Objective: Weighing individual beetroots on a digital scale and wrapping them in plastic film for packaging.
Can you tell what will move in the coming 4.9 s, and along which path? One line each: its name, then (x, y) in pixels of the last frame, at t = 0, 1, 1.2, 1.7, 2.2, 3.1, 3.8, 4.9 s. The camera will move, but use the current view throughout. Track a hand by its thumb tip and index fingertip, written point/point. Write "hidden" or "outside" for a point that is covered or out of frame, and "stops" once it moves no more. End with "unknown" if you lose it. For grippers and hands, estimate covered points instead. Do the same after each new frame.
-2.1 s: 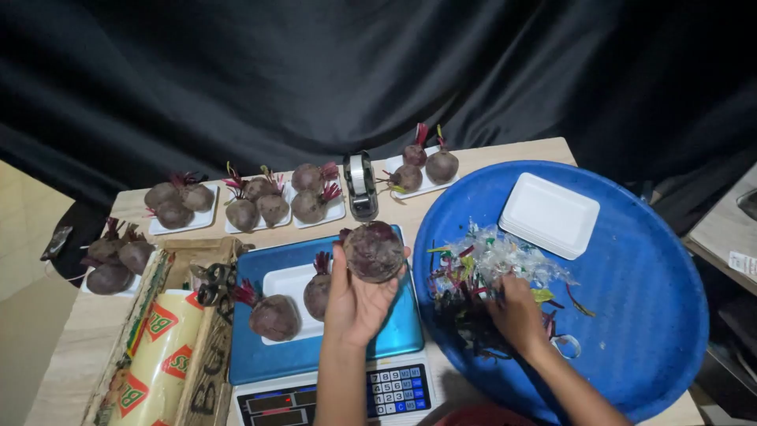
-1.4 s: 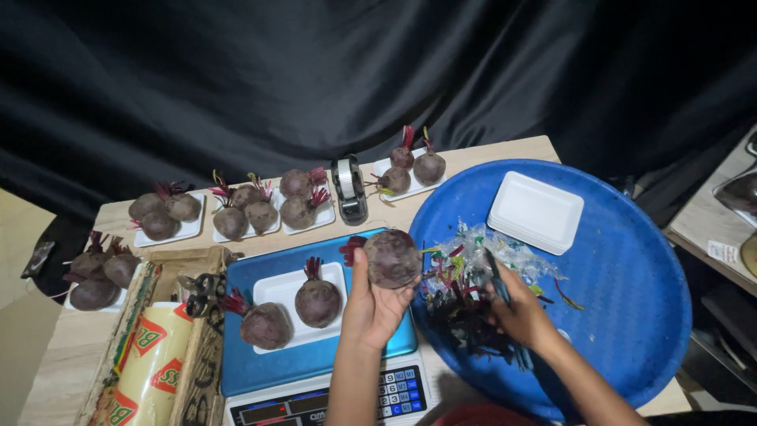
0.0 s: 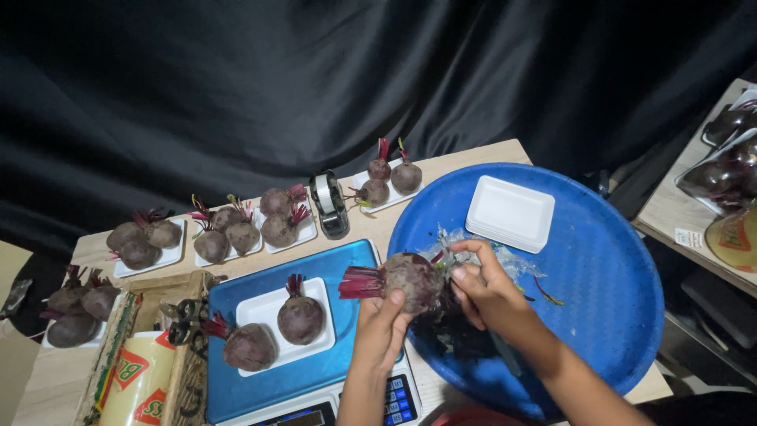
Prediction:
large beetroot with trimmed red stems: (409, 283) (402, 278) (393, 271) (403, 279) (408, 282) (406, 283) (413, 285) (251, 276)
knife with blue handle: (483, 312) (479, 291) (456, 303) (451, 306) (457, 296) (456, 306) (456, 304) (469, 292)
left hand: (401, 291)/(404, 262) (389, 293)/(394, 261) (362, 275)/(391, 258) (367, 275)/(413, 263) (373, 277)/(418, 267) (369, 279)/(427, 268) (377, 278)/(425, 275) (273, 272)/(246, 274)
right hand: (455, 268)/(448, 253) (464, 279)/(454, 245) (446, 305)/(441, 253) (437, 315)/(425, 279) (445, 295)/(433, 268) (449, 317)/(434, 274) (451, 314)/(432, 281) (473, 290)/(472, 263)

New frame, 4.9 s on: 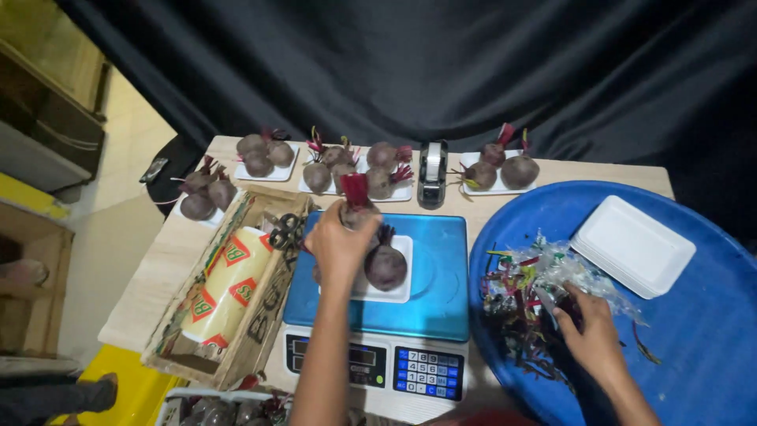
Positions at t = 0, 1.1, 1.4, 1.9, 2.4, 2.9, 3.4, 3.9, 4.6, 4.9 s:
large beetroot with trimmed red stems: (357, 215) (373, 243) stops
knife with blue handle: (552, 310) (564, 318) (563, 317) (563, 315) (564, 321) (559, 328) hidden hidden (575, 329) (575, 329)
dark beetroot with short stem: (386, 267) (386, 267) (386, 267) (386, 267) (386, 267) (395, 268) (414, 271) (606, 321) (678, 298) (679, 287)
left hand: (378, 218)/(353, 212) (115, 368)/(134, 383) outside (123, 397)/outside (339, 285)/(296, 267) (402, 283)/(370, 244) (431, 294)/(388, 255) (564, 383)/(550, 331) outside/(513, 392) outside
right hand: (558, 310)/(566, 283) (588, 316)/(587, 297) (580, 312)/(578, 292) (584, 316)/(579, 299) (580, 321)/(575, 306) (570, 329)/(563, 316) (532, 346)/(524, 331) (602, 327)/(612, 297) (665, 298)/(699, 293) (671, 299)/(728, 288)

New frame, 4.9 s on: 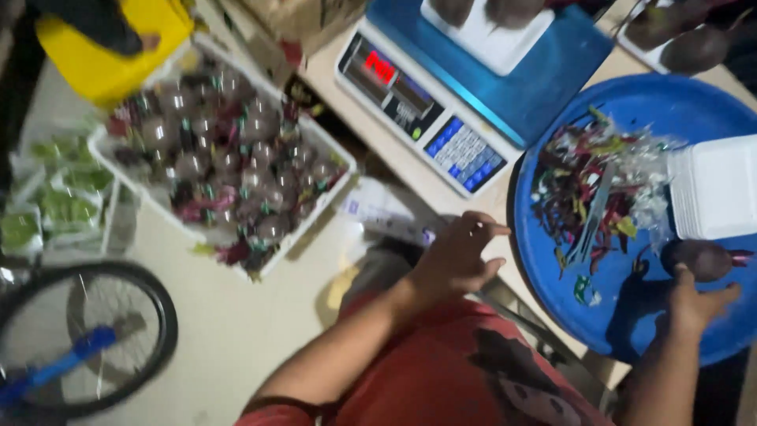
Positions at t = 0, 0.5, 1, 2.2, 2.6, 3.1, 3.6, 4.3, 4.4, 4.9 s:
plastic-wrapped beetroot with green tie: hidden hidden hidden (318, 169) (541, 177) (625, 220) stops
beetroot with long dark stems: hidden hidden hidden (265, 162) (407, 184) (553, 197) (595, 201) (603, 162) (609, 161) (569, 154)
green tape tie: hidden hidden hidden hidden (432, 176) (574, 181) (614, 176) (623, 155) (624, 155) (663, 146)
clear plastic wrapper: hidden hidden hidden (265, 162) (407, 184) (553, 197) (597, 199) (606, 161) (612, 159) (574, 154)
left hand: (502, 262)/(506, 232) (341, 215)/(327, 203) (290, 193)/(285, 192) (281, 181)/(259, 155) (386, 182)/(393, 162) (548, 189)/(556, 194) (602, 173)/(612, 203) (621, 156)/(614, 154) (632, 137)/(617, 154) (575, 166)/(577, 171)
right hand: (682, 264)/(739, 284) (589, 227)/(608, 214) (318, 206)/(318, 200) (384, 191)/(375, 189) (560, 221)/(561, 199) (608, 223)/(595, 224) (591, 247)/(597, 236) (664, 163)/(648, 170) (674, 155)/(658, 168) (702, 134)/(674, 139)

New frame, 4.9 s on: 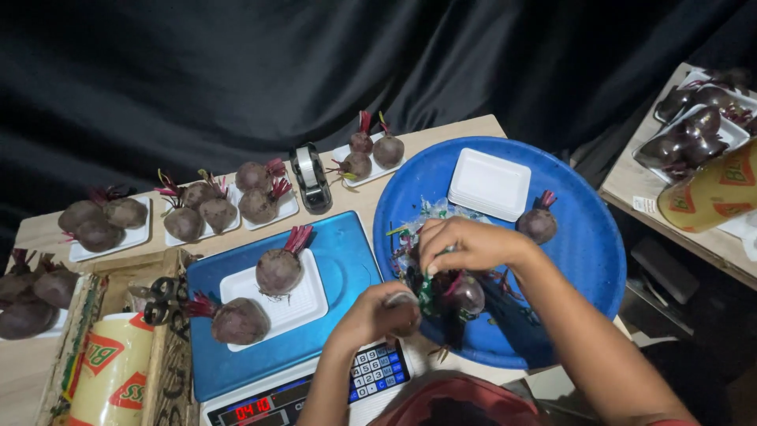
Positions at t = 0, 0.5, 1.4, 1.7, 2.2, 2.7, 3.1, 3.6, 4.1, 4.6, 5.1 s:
beetroot with long dark stems: (400, 311) (396, 267) (393, 274) (396, 268) (410, 263) (421, 268) (424, 278) (416, 288) (411, 286) (410, 260) (427, 266)
green tape tie: (425, 288) (415, 259) (501, 191) (436, 245) hidden hidden hidden hidden hidden hidden hidden
clear plastic wrapper: (402, 308) (399, 267) (394, 270) (398, 265) (417, 259) (432, 258) (431, 260) (422, 282) (426, 274) (423, 266) (417, 270)
left hand: (412, 310)/(416, 314) (401, 251)/(406, 250) (382, 245)/(402, 258) (384, 248)/(392, 245) (442, 267)/(406, 240) (433, 285)/(428, 245) (445, 303)/(410, 245) (400, 276)/(429, 263) (393, 263)/(427, 263) (395, 252)/(395, 240) (448, 291)/(424, 242)
right hand: (428, 274)/(424, 277) (439, 286)/(426, 290) (523, 186)/(532, 184) (471, 223)/(482, 240) (439, 251)/(435, 224) (440, 234)/(447, 235) (448, 197)/(438, 188) (427, 260)/(422, 260) (445, 249)/(448, 253) (446, 295)/(442, 303) (441, 249)/(439, 243)

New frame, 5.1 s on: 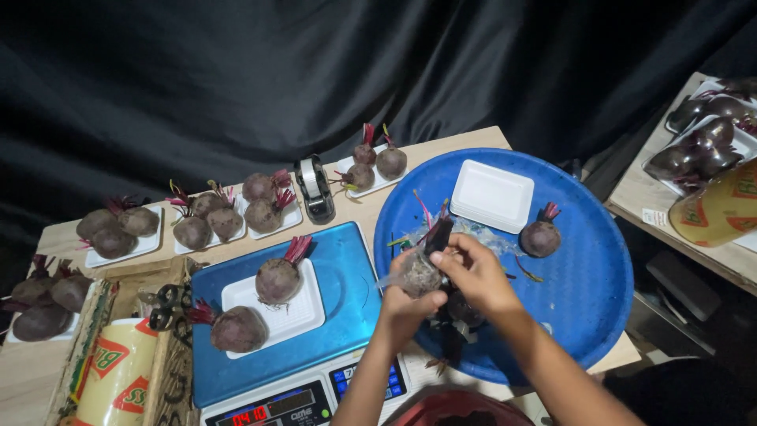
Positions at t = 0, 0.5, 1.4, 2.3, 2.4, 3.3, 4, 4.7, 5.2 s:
knife with blue handle: hidden hidden hidden (471, 277) (480, 263) (446, 279) (438, 269) (447, 274) (462, 279)
beetroot with long dark stems: (421, 273) (425, 268) (427, 257) (408, 267) (407, 269) (409, 274) (407, 278) (412, 280) (402, 277)
clear plastic wrapper: (409, 277) (404, 273) (449, 285) (434, 307) stops
left hand: (440, 298)/(420, 249) (383, 265)/(408, 258) (439, 266)/(415, 233) (407, 268)/(404, 241) (415, 273)/(399, 242) (419, 281)/(411, 247) (422, 286)/(405, 250) (414, 289)/(408, 256) (413, 286)/(396, 247)
right hand: (436, 256)/(434, 251) (452, 250)/(454, 253) (452, 262)/(456, 233) (485, 291)/(484, 281) (493, 275)/(493, 269) (451, 290)/(435, 250) (439, 277)/(426, 252) (453, 286)/(438, 252) (469, 295)/(445, 260)

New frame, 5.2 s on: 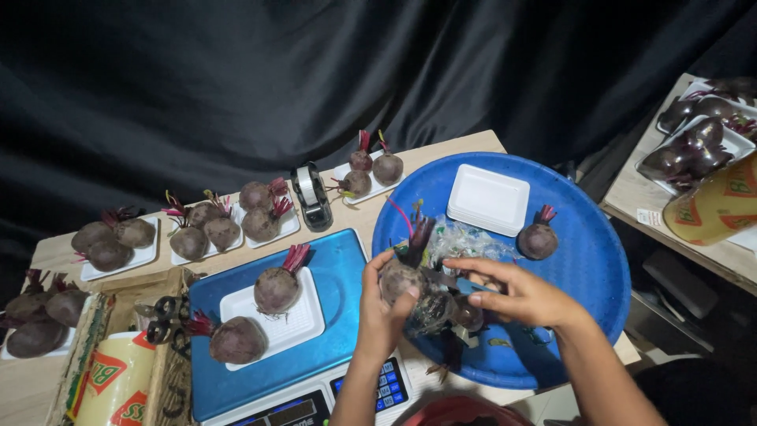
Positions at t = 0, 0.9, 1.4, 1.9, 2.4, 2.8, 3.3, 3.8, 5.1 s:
knife with blue handle: (461, 284) (444, 282) (440, 277) (457, 282) (441, 288) (437, 286) (438, 285) (435, 287) (437, 276)
beetroot with long dark stems: (401, 283) (405, 288) (411, 286) (408, 286) (408, 289) (414, 298) (407, 296) (404, 297) (399, 288)
left hand: (412, 292)/(394, 253) (416, 288)/(407, 258) (430, 295)/(411, 261) (401, 283)/(404, 262) (397, 283)/(406, 267) (388, 274)/(412, 271) (385, 276)/(420, 286) (381, 271)/(412, 281) (374, 273)/(400, 267)
right hand: (469, 299)/(443, 265) (449, 295)/(434, 252) (442, 288)/(433, 254) (464, 294)/(442, 257) (450, 300)/(426, 258) (444, 301)/(424, 272) (444, 298)/(425, 263) (443, 300)/(425, 261) (446, 302)/(421, 257)

